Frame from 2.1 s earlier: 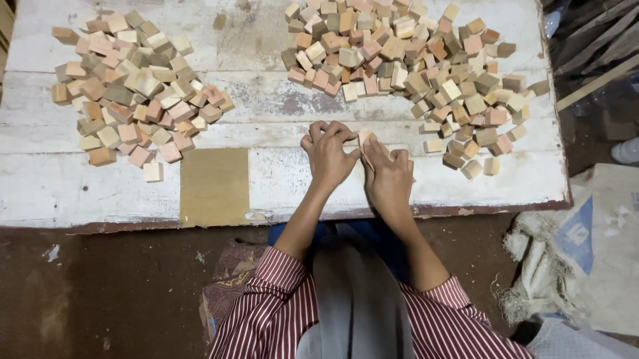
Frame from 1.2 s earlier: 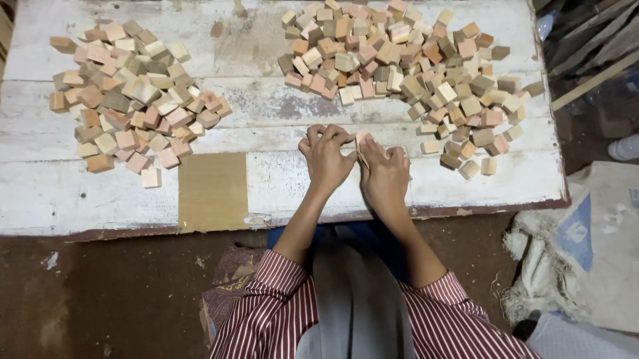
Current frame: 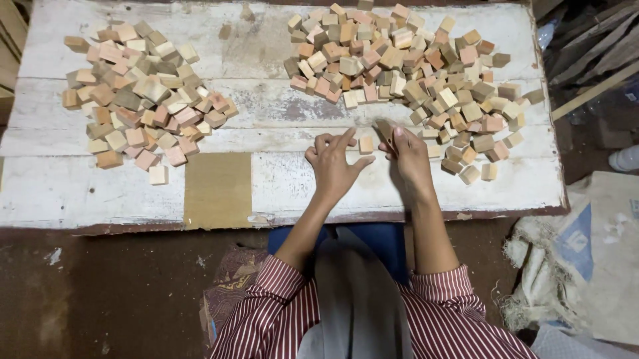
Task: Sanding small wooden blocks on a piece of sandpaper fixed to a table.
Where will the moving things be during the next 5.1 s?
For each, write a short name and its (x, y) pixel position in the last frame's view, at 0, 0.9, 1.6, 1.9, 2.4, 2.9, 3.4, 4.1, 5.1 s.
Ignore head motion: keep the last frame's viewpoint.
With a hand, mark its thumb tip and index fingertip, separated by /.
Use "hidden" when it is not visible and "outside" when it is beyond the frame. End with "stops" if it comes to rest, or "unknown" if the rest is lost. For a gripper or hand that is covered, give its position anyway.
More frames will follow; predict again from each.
folded brown sandpaper: (385, 135) (238, 123) (372, 105) (380, 140) (388, 143) (377, 146) (373, 144) (364, 145) (367, 156)
pale wooden block: (365, 145) (217, 135) stops
cream wooden block: (350, 100) (350, 100) (350, 100) (363, 145) (365, 148) (364, 146) stops
left hand: (368, 164)/(353, 131) (243, 143)/(210, 127) (360, 122)/(345, 97) (368, 160)/(355, 129) (362, 165)/(359, 141) (364, 161)/(354, 140) (363, 159)/(355, 141) stops
right hand: (397, 132)/(387, 128) (243, 111)/(234, 108) (389, 98)/(381, 91) (393, 132)/(386, 121) (398, 143)/(390, 132) (383, 148)/(377, 132) (370, 151)/(368, 135) (358, 145)/(361, 134) (361, 162)/(363, 151)

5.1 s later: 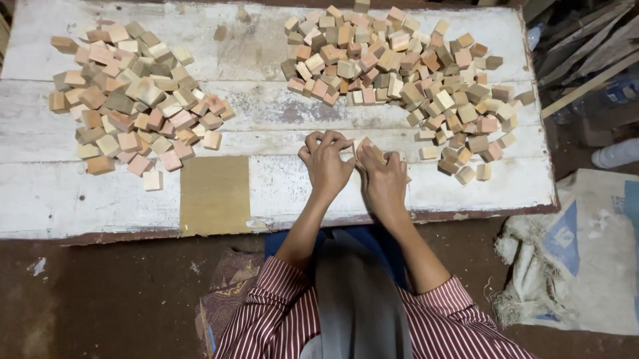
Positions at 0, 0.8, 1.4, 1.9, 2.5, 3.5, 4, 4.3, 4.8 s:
right hand: (356, 164)/(358, 153) (356, 160)/(358, 152) (357, 156)/(357, 147) (357, 165)/(359, 155) (354, 148)/(355, 140) (357, 164)/(359, 154) (355, 153)/(356, 143) (359, 167)/(359, 155) (358, 159)/(358, 151)

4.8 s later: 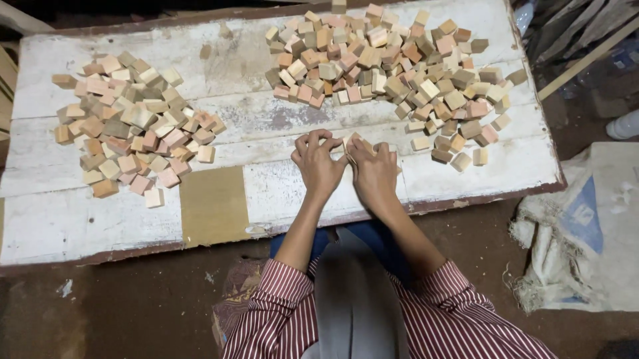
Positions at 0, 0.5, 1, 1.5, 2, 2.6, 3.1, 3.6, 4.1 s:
folded brown sandpaper: (351, 150) (348, 145) (349, 147) (352, 155) (354, 156) (348, 145) (357, 159) (362, 125) (365, 142)
left hand: (348, 152)/(342, 146) (348, 156)/(342, 145) (348, 157)/(342, 146) (347, 157)/(342, 145) (348, 158)/(341, 146) (349, 156)/(341, 145) (347, 159)/(341, 145) (348, 145)/(343, 137) (360, 165)/(351, 140)
right hand: (350, 158)/(349, 150) (345, 143)/(344, 138) (347, 151)/(346, 142) (352, 163)/(348, 151) (354, 162)/(350, 153) (348, 150)/(345, 138) (353, 168)/(351, 159) (373, 117)/(366, 110) (374, 134)/(368, 127)

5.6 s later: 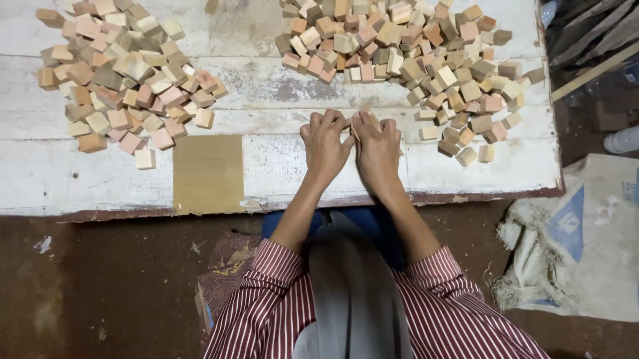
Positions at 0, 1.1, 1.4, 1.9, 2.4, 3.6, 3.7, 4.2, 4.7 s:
right hand: (356, 134)/(355, 118) (354, 129)/(354, 117) (355, 131)/(354, 118) (355, 130)/(353, 115) (357, 144)/(354, 132) (354, 136)/(355, 123) (356, 150)/(356, 136) (354, 140)/(355, 128) (355, 130)/(353, 116)

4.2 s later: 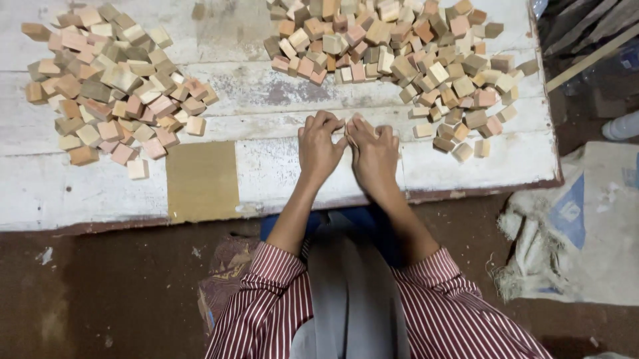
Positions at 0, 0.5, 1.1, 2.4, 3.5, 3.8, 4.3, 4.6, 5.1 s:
folded brown sandpaper: (351, 135) (351, 126) (354, 137) (357, 139) (358, 105) (364, 114) (206, 115) (201, 110) (426, 127)
cream wooden block: (347, 127) (348, 125) (350, 123) (353, 124) (351, 122) (350, 123) (200, 126) (182, 127) (190, 128)
left hand: (346, 141)/(344, 127) (348, 139)/(343, 124) (345, 139)/(343, 125) (348, 139)/(344, 124) (351, 139)/(341, 121) (349, 139)/(340, 120) (213, 140)/(189, 125) (198, 139)/(163, 120) (395, 139)/(392, 121)
right hand: (348, 139)/(349, 126) (349, 128)/(347, 115) (351, 144)/(350, 130) (354, 145)/(353, 131) (359, 106)/(351, 97) (376, 109)/(370, 91) (214, 113)/(198, 96) (208, 105)/(194, 92) (441, 134)/(424, 128)

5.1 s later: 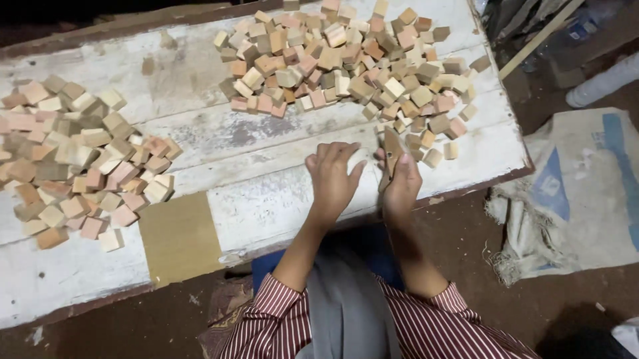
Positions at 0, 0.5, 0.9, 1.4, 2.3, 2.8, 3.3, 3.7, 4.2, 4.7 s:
folded brown sandpaper: (391, 150) (395, 140) (325, 143) (328, 149) (311, 154) (317, 166) (319, 167) (316, 162) (314, 155) (316, 165)
light beige wooden block: (387, 148) (382, 150) (319, 158) (312, 156) stops
left hand: (364, 164)/(359, 147) (382, 164)/(375, 151) (326, 176)/(308, 165) (318, 170)/(301, 144) (313, 167)/(304, 157) (312, 165)/(306, 158) (312, 170)/(307, 158) (314, 166)/(308, 157) stops
right hand: (407, 154)/(391, 150) (411, 149)/(403, 140) (335, 137)/(324, 125) (329, 152)/(326, 136) (311, 158)/(306, 144) (320, 174)/(312, 162) (320, 174)/(314, 162) (319, 169)/(312, 156) (313, 159)/(309, 149) (316, 170)/(310, 158)

